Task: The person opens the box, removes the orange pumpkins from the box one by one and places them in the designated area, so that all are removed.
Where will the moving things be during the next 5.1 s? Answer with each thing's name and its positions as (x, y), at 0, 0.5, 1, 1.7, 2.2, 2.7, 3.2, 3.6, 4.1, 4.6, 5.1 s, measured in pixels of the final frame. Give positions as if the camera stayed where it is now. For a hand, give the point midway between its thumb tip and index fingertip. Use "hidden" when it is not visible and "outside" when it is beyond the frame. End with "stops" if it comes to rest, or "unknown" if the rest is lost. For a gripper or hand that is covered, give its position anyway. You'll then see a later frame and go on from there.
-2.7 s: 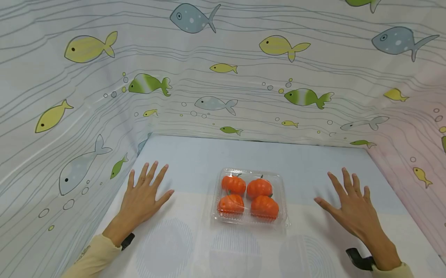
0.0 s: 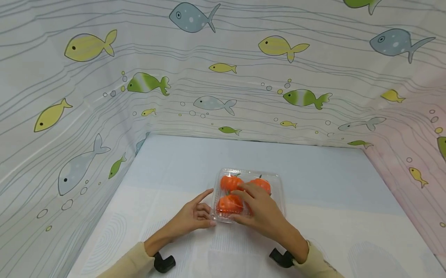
right hand: (226, 208) (214, 213) (211, 212) (212, 211) (213, 210) (212, 209) (214, 210) (216, 210) (229, 210) (245, 211) (255, 212)

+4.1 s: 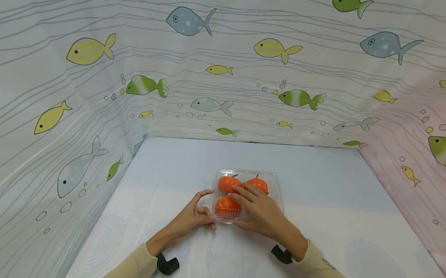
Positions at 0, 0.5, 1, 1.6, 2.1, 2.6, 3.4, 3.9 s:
right hand: (227, 210) (243, 211) (252, 211) (256, 210) (263, 210) (262, 205) (268, 197) (277, 182)

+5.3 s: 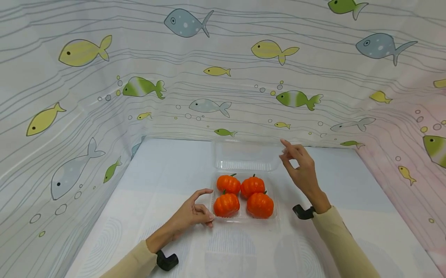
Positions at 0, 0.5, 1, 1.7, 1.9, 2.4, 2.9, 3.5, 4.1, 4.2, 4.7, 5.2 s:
right hand: (279, 150) (279, 146) (271, 150) (266, 161) (266, 162) (265, 165) (268, 164) (267, 172) (261, 186) (261, 188) (259, 202) (252, 206)

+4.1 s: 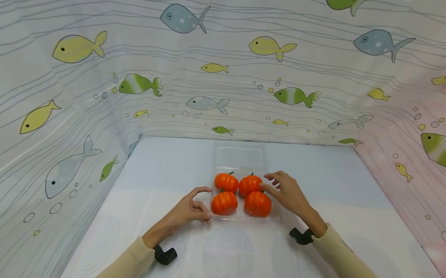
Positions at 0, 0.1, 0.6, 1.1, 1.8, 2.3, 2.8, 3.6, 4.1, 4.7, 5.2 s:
small orange pumpkin: (258, 204) (258, 204) (256, 206) (254, 207) (253, 205) (255, 203) (257, 200) (267, 188) (273, 183) (280, 177) (286, 172)
right hand: (259, 184) (259, 186) (257, 200) (249, 204) (247, 204) (250, 203) (252, 201) (263, 188) (270, 184) (276, 178) (283, 173)

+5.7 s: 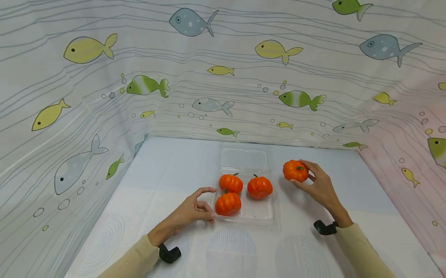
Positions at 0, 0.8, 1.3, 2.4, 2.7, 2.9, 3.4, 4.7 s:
right hand: (292, 172) (297, 171) (298, 170) (300, 169) (301, 165) (297, 163) (277, 168) (239, 195)

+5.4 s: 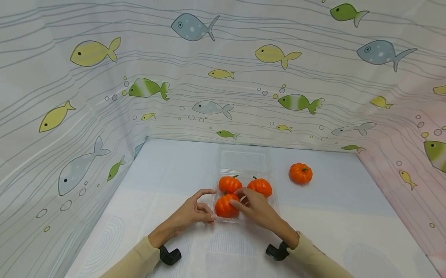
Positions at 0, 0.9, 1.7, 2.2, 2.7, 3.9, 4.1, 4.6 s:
small orange pumpkin: (227, 206) (229, 207) (235, 203) (240, 196) (249, 190) (277, 180) (282, 178) (297, 176)
right hand: (228, 201) (224, 205) (228, 203) (234, 197) (244, 190) (273, 180) (278, 179) (292, 176)

